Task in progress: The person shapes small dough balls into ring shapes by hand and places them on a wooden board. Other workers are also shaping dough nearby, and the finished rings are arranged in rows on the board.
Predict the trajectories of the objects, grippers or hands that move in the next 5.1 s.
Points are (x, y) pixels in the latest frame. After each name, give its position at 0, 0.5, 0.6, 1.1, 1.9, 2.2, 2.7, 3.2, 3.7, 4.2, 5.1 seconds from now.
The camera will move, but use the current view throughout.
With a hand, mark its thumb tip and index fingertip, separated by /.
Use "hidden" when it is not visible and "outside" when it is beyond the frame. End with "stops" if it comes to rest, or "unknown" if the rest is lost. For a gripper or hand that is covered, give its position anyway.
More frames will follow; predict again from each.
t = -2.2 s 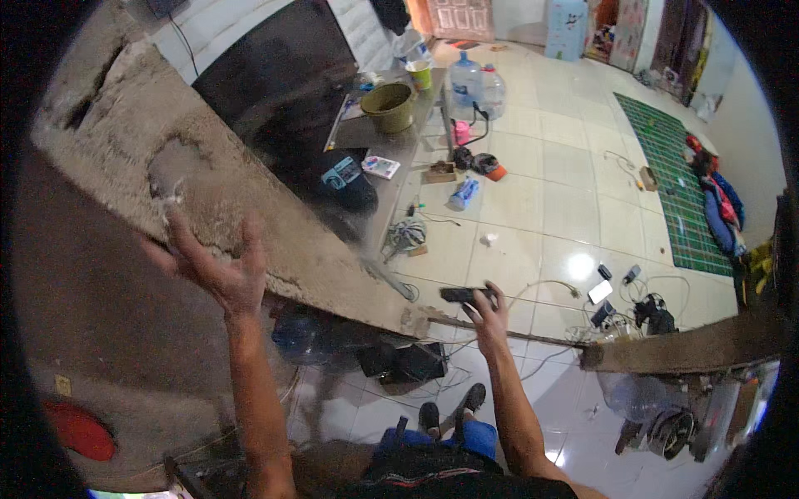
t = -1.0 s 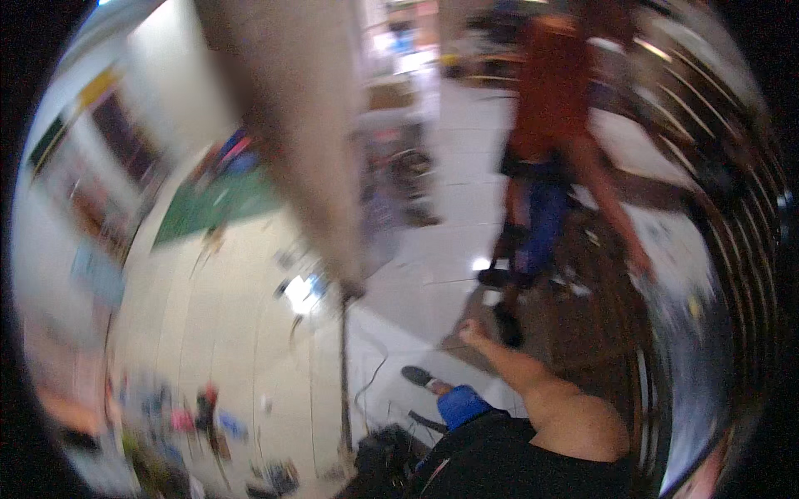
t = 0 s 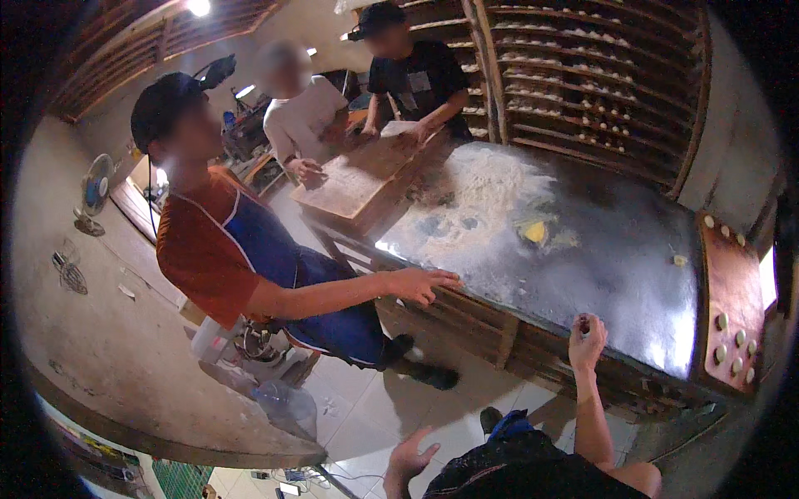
pale dough piece: hidden hidden hidden hidden (356, 213) (356, 213) (356, 213) (361, 220) (357, 212) (354, 215) (434, 218)
pale dough piece: hidden hidden hidden hidden (369, 197) (369, 197) (369, 197) (365, 202) (487, 226) stops
left hand: (439, 444)/(429, 426) (418, 408)/(408, 394) (419, 404)/(410, 390) (444, 390)/(439, 375) (461, 374)/(454, 361) (444, 342)/(439, 329) (338, 224)/(336, 220) (361, 226)/(354, 221) (355, 211)/(351, 206) (362, 223)/(353, 212) (406, 228)/(403, 221)
right hand: (577, 322)/(581, 319) (584, 300)/(590, 301) (586, 300)/(592, 301) (584, 303)/(590, 303) (585, 299)/(596, 298) (544, 265)/(548, 261) (383, 202)/(387, 196) (360, 209)/(367, 200) (484, 230)/(496, 211) (447, 242)/(452, 228) (488, 248)/(492, 245)

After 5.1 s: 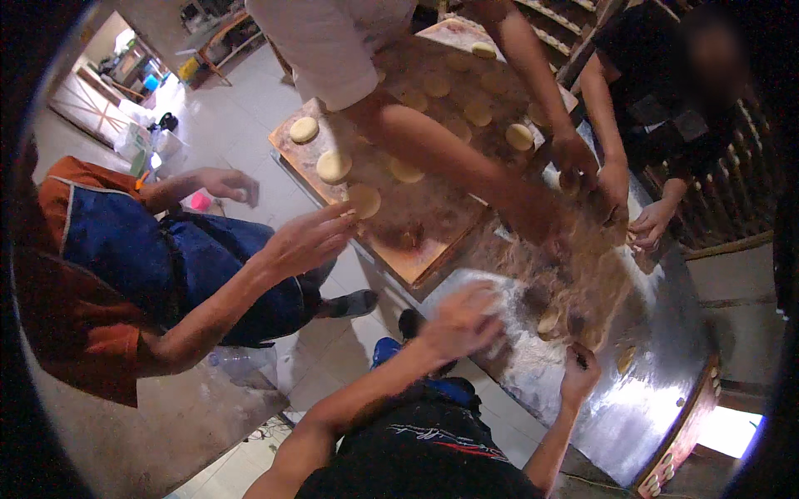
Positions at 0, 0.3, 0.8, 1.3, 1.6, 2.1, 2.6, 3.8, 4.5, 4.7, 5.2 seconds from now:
pale dough piece: (548, 324) (548, 324) (548, 324) (548, 324) (548, 324) (548, 324) hidden (559, 343) (572, 316) (574, 345) (572, 379)
left hand: (496, 315)/(494, 298) (410, 277)/(405, 252) (441, 268)/(426, 230) (424, 283)/(427, 266) (441, 265)/(444, 247) (342, 251)/(341, 236) (445, 277)/(440, 250) (560, 353)/(565, 324) (561, 282)/(552, 264) (568, 307)/(565, 277) (572, 337)/(566, 303)
right hand: (571, 351)/(576, 346) (574, 352)/(578, 347) (584, 359)/(586, 354) (590, 364)/(593, 358) (593, 353)/(596, 347) (424, 227)/(425, 219) (512, 278)/(519, 272) (561, 349)/(561, 333) (566, 328)/(595, 304) (567, 357)/(588, 316) (584, 391)/(589, 336)

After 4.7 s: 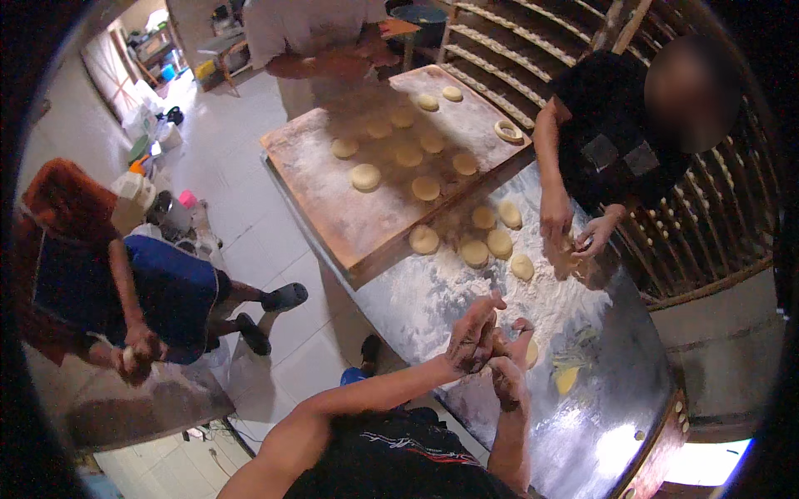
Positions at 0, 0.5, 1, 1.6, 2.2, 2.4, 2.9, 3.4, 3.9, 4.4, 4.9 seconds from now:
pale dough piece: (499, 344) (497, 377) (452, 345) (366, 276) (354, 249) (352, 228) stops
pale dough piece: (529, 353) (529, 353) (529, 353) (529, 353) (529, 353) (529, 353) (529, 353) (529, 354) (537, 389) (542, 383) (551, 431)
left hand: (491, 305)/(486, 273) (494, 332)/(489, 300) (433, 301)/(419, 267) (343, 239)/(333, 210) (339, 214)/(343, 198) (338, 201)/(335, 185) (392, 279)/(387, 264) (523, 347)/(515, 334) (523, 384)/(544, 343) (548, 355)/(553, 323) (559, 400)/(557, 371)
right hand: (493, 358)/(518, 323) (507, 387)/(515, 337) (459, 359)/(463, 322) (374, 270)/(380, 262) (356, 233)/(353, 230) (391, 216)/(403, 197) (510, 391)/(526, 386) (533, 420)/(541, 414) (530, 389)/(529, 370) (541, 380)/(566, 357) (548, 420)/(559, 389)

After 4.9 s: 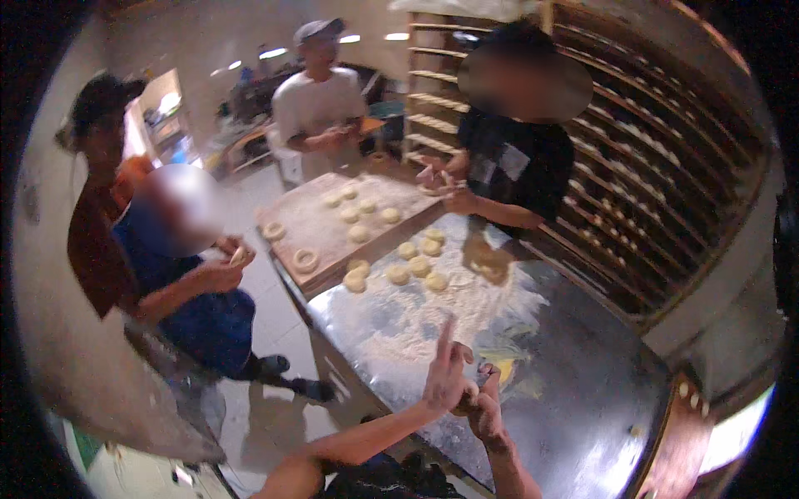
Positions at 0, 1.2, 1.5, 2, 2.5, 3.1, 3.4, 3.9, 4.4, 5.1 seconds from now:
pale dough piece: (467, 397) (398, 350) (367, 318) (327, 279) (328, 244) (339, 250) stops
pale dough piece: (355, 282) (355, 282) (355, 282) (355, 282) (355, 282) (355, 282) (343, 286) (454, 342) (457, 357) (472, 353)
left hand: (462, 360)/(451, 332) (391, 323)/(379, 292) (364, 289)/(352, 259) (329, 261)/(321, 233) (324, 226)/(327, 213) (336, 248)/(337, 233) (328, 249)/(325, 237) (445, 355)/(456, 335) (455, 363)/(453, 346) (462, 326)/(454, 309)
right hand: (468, 393)/(480, 366) (409, 326)/(398, 321) (377, 295)/(369, 291) (336, 265)/(340, 259) (333, 232)/(335, 231) (375, 289)/(391, 286) (345, 296)/(358, 288) (463, 374)/(476, 375) (465, 365)/(469, 360) (468, 358)/(494, 340)

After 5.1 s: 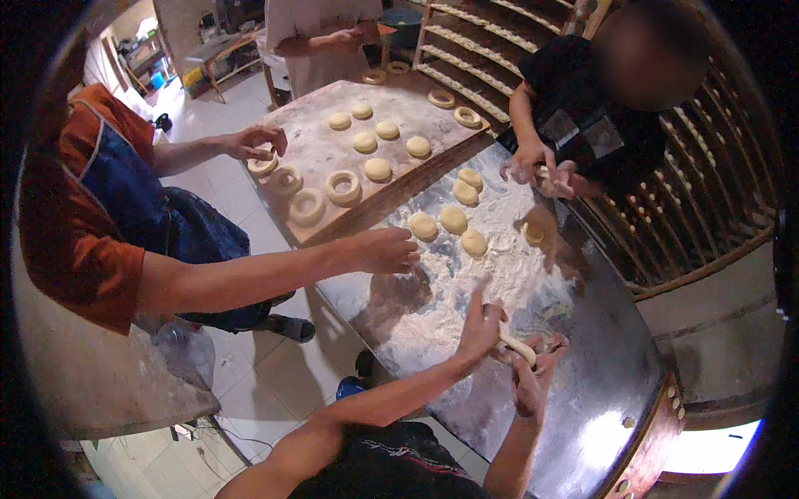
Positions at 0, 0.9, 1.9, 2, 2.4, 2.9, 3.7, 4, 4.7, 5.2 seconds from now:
pale dough piece: (516, 348) (506, 394) (444, 326) (425, 315) (351, 239) (322, 196) (330, 169) (321, 160) stops
pale dough piece: (377, 168) (377, 168) (377, 168) (377, 168) (377, 168) (377, 168) (377, 168) (375, 173) (482, 318) (505, 353)
left hand: (507, 313)/(495, 285) (508, 364)/(511, 332) (435, 301)/(429, 265) (417, 272)/(409, 228) (348, 208)/(350, 188) (310, 184)/(314, 157) (328, 160)/(326, 150) (309, 146)/(298, 130) (478, 318)/(482, 300) (498, 357)/(508, 330)
right hand: (514, 357)/(538, 332) (522, 380)/(519, 356) (496, 301)/(454, 291) (467, 280)/(431, 275) (372, 205)/(356, 200) (323, 194)/(324, 174) (399, 191)/(411, 179) (375, 182)/(388, 175) (505, 375)/(520, 372) (503, 363)/(514, 349)

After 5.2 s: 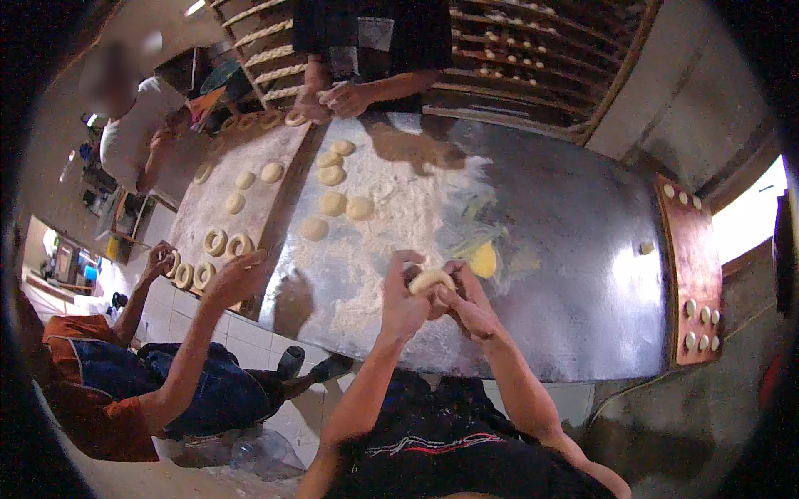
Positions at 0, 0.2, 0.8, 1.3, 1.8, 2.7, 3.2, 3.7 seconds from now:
pale dough piece: (431, 282) (435, 282) (438, 300) (424, 322) (357, 311) (202, 270) (194, 241) hidden
left hand: (432, 288)/(420, 260) (423, 277)/(418, 226) (408, 268)/(375, 246) (395, 291)/(373, 268) (319, 292)/(289, 272) (184, 270)/(178, 259) (179, 245)/(165, 235) (219, 219)/(209, 203)
right hand: (435, 291)/(444, 271) (437, 283)/(451, 267) (445, 314)/(444, 270) (438, 320)/(424, 286) (361, 305)/(350, 286) (197, 262)/(190, 247) (200, 215)/(195, 194) (322, 265)/(325, 260)

